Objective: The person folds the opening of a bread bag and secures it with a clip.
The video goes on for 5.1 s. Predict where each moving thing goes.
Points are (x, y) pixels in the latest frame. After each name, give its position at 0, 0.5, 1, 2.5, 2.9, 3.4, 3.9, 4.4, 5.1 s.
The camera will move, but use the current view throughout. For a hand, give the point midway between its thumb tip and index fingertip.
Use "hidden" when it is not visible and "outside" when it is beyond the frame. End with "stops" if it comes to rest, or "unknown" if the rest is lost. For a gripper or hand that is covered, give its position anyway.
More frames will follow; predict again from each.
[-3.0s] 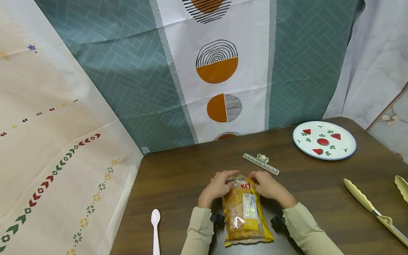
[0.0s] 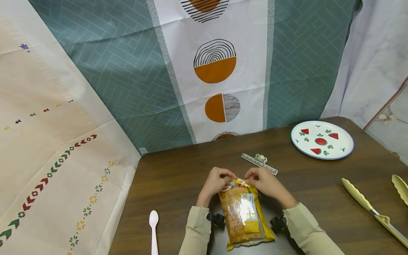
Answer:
right hand: (244, 181) (244, 185) (244, 185) (247, 176) (252, 164) (254, 157) (256, 157) stops

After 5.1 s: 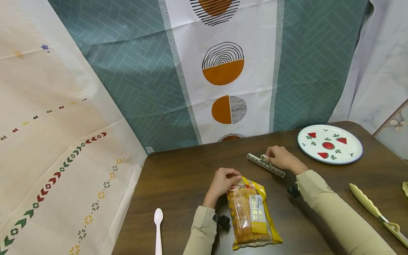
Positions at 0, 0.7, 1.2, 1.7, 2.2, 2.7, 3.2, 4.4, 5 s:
long cream bag clip: (266, 164) (264, 168) (267, 175) (266, 181) (263, 185) stops
left hand: (240, 177) (240, 176) (239, 176) (239, 176) (239, 176) (238, 175) (238, 176) (229, 177) (228, 177)
right hand: (265, 159) (264, 164) (267, 170) (266, 175) (263, 179) (262, 181) stops

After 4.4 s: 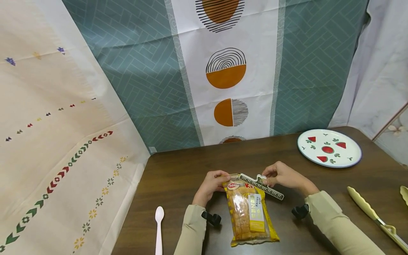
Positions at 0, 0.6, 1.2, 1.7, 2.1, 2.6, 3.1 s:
long cream bag clip: (262, 186) (260, 185) (253, 182) (249, 181) stops
right hand: (261, 182) (259, 181) (252, 178) (248, 177) (249, 178) stops

